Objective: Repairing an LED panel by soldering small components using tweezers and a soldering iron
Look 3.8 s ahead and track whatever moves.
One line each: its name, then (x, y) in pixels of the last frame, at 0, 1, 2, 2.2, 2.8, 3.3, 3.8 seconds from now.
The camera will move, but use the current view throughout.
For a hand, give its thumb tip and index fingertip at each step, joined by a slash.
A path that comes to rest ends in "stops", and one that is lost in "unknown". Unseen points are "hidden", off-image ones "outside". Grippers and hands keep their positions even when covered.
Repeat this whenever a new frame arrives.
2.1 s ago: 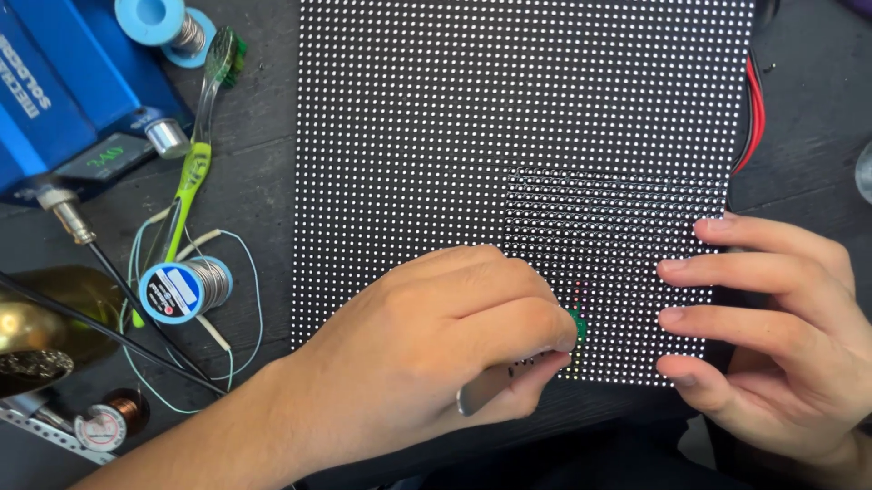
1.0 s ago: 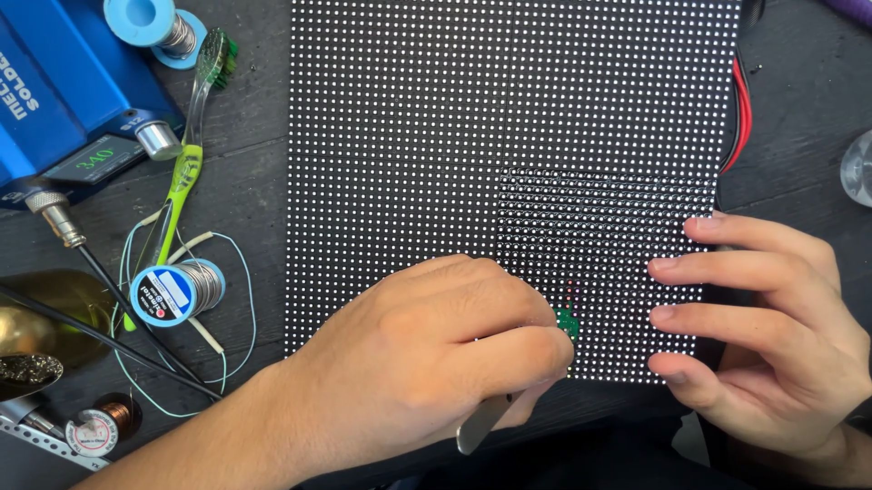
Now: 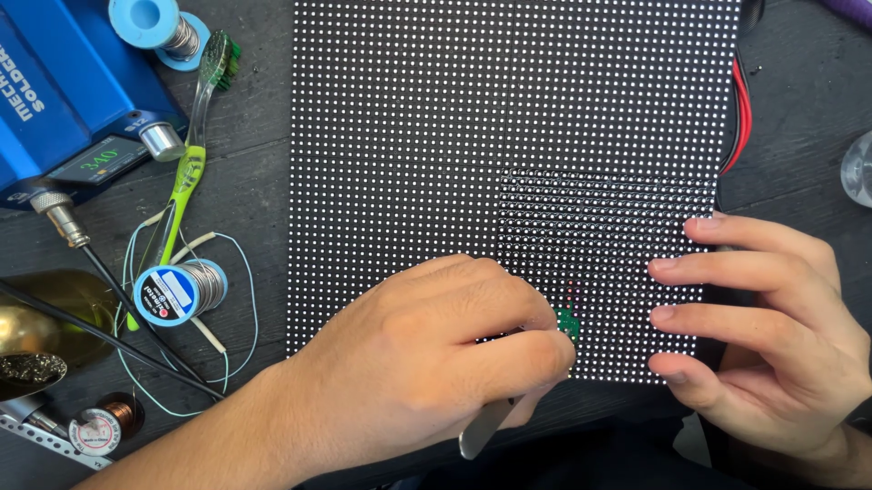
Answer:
silver perforated tweezers: (492, 418) (490, 412) (491, 412) (490, 412) (494, 421) (502, 424) (702, 446)
left hand: (527, 362)/(520, 380) (524, 362)/(523, 381) (541, 353)/(538, 367) (547, 353)/(540, 367) (529, 368)/(542, 375) (540, 361)/(553, 369) (665, 463)/(657, 463)
right hand: (665, 364)/(666, 314) (665, 364)/(666, 314) (667, 368)/(668, 317) (667, 368)/(668, 317) (669, 368)/(669, 317) (670, 365)/(674, 316) (661, 457)/(653, 375)

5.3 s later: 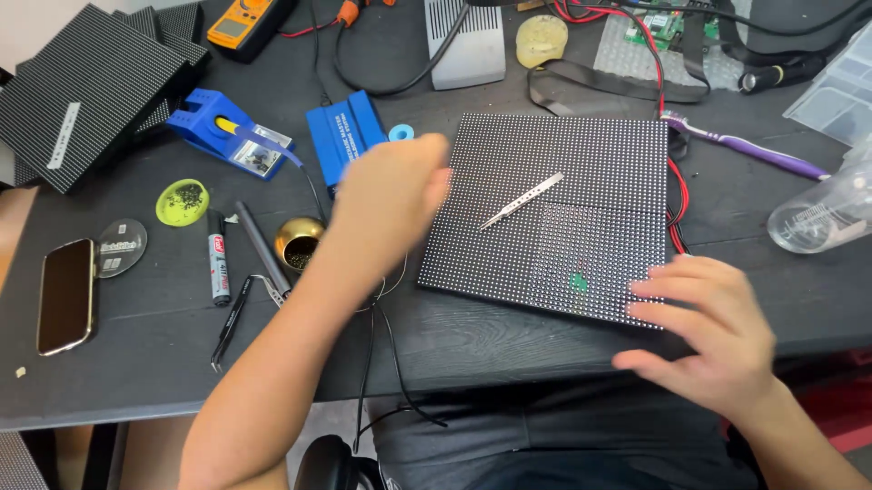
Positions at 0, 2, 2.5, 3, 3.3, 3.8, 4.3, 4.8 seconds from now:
green toothbrush: hidden (520, 220) (511, 230) (505, 233) (490, 241) (488, 259) (488, 263) (489, 251)
clear spray bottle: (826, 214) hidden (650, 396) (647, 389) (646, 387) (817, 284) (807, 234) (822, 241)
left hand: (440, 175)/(422, 178) (511, 225)/(526, 214) (509, 235)/(481, 236) (495, 240)/(479, 238) (499, 252)/(469, 247) (498, 266)/(473, 261) (498, 268)/(473, 262) (500, 261)/(475, 254)

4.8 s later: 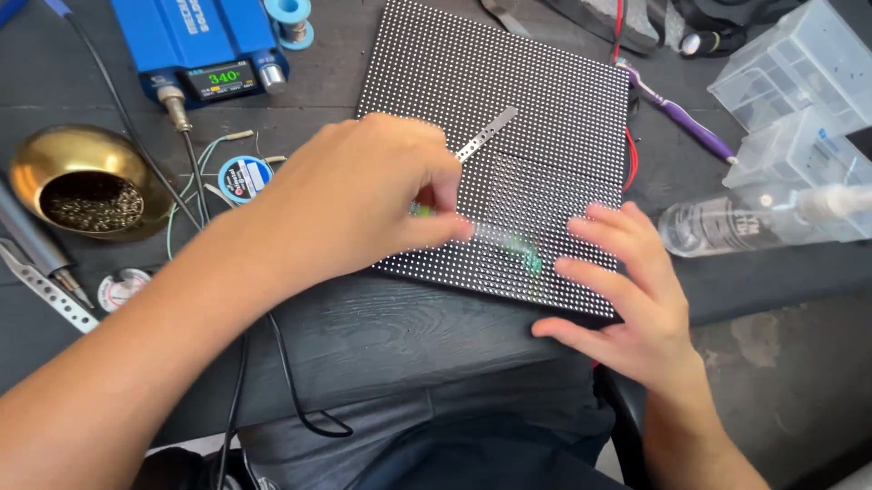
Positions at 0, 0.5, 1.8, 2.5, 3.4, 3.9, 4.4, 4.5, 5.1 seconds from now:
silver perforated tweezers: (480, 140) (480, 140) (480, 140) (482, 134) (504, 239) (529, 249) stops
green toothbrush: (425, 212) (426, 219) (457, 77) (449, 117) stops
left hand: (469, 242)/(431, 230) (457, 235)/(424, 222) (410, 109)/(451, 76) (431, 154)/(442, 177) (461, 212)/(462, 203) (469, 227)/(458, 226) stops
right hand: (540, 328)/(565, 268) (528, 302)/(548, 262) (535, 300)/(555, 256) (533, 296)/(550, 253) (521, 307)/(520, 271) stops

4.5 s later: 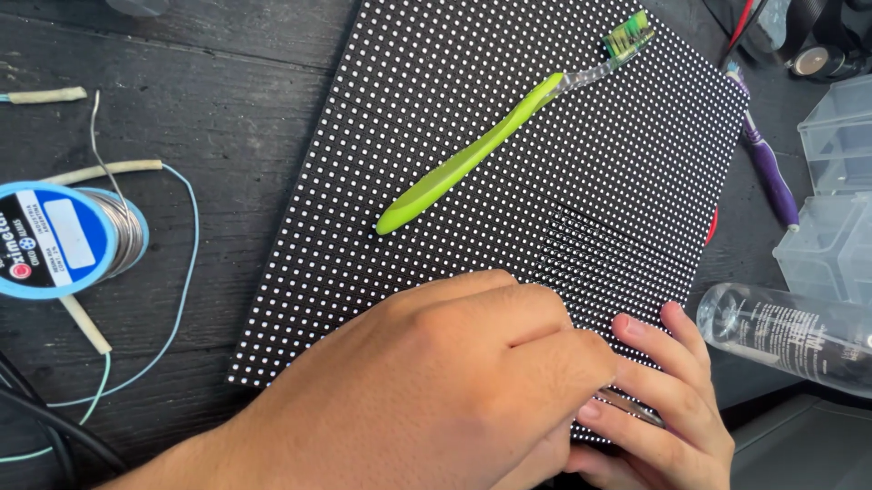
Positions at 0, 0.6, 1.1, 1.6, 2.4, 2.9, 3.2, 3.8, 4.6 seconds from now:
silver perforated tweezers: (620, 402) (621, 408) (613, 394) (613, 391) outside (646, 425) (647, 426) (632, 427) (625, 423)
left hand: (548, 397)/(538, 410) (543, 396)/(528, 408) (562, 393)/(552, 408) (583, 405)/(603, 389) outside (717, 435)/(727, 391) (712, 428)/(710, 390) (677, 427)/(689, 391) (665, 418)/(675, 389)
right hand: (571, 463)/(583, 406) (572, 462)/(584, 405) (576, 462)/(582, 404) (581, 467)/(585, 406) outside/(675, 485) (822, 480)/(729, 430) (761, 443)/(730, 423) (686, 482)/(682, 418) (691, 484)/(674, 420)

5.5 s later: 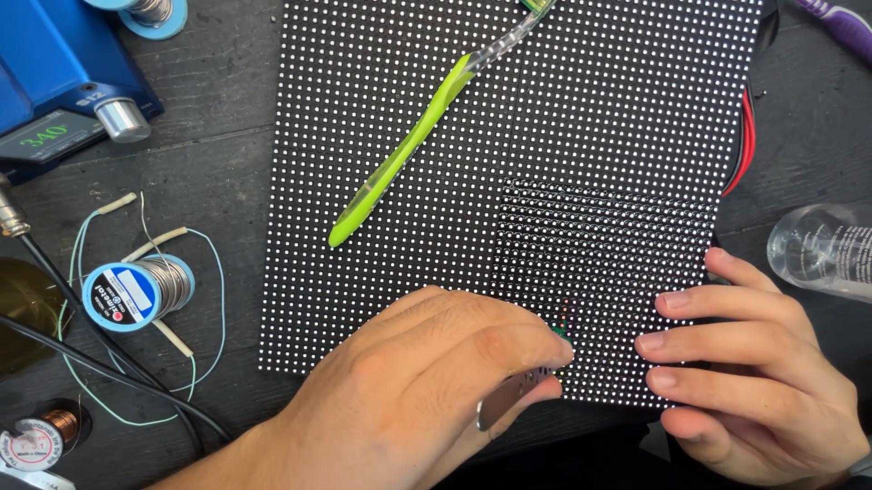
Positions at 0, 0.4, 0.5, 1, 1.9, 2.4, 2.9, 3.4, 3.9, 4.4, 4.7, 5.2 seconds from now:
left hand: (556, 387)/(557, 357) (555, 387)/(558, 356) (555, 389)/(558, 358) (552, 387)/(555, 357) (551, 384)/(553, 352) (558, 382)/(561, 350) (563, 385)/(566, 353) (564, 386)/(567, 354) (558, 380)/(561, 354) (563, 382)/(563, 351) (565, 380)/(569, 347) (567, 376)/(577, 342)

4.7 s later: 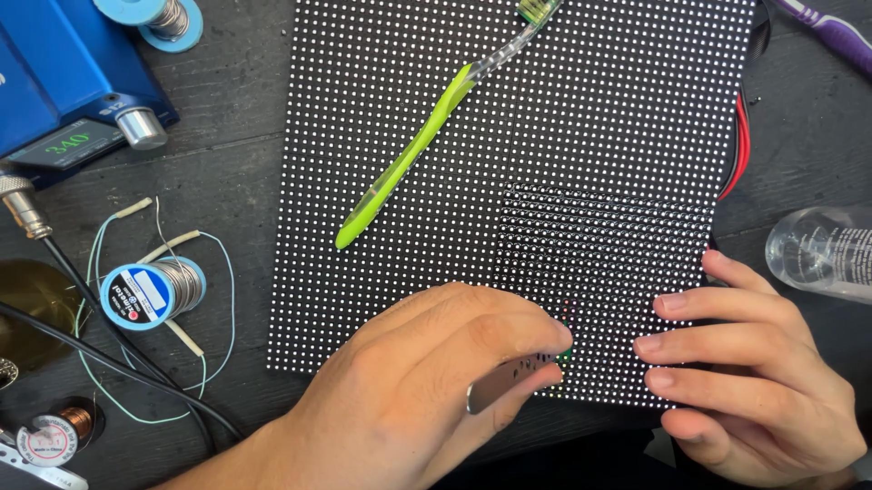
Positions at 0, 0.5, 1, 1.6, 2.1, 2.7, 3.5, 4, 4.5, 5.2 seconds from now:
silver perforated tweezers: (512, 377) (519, 374) (523, 376) (528, 377) (520, 375) (523, 379) (526, 382) stops
left hand: (559, 373)/(561, 340) (560, 369)/(569, 335) (571, 370)/(580, 338) (572, 371)/(584, 338) (568, 367)/(577, 338) (570, 375)/(578, 344) (575, 372)/(585, 345) (573, 378)/(583, 346) (579, 379)/(583, 348) (578, 382)/(578, 354)

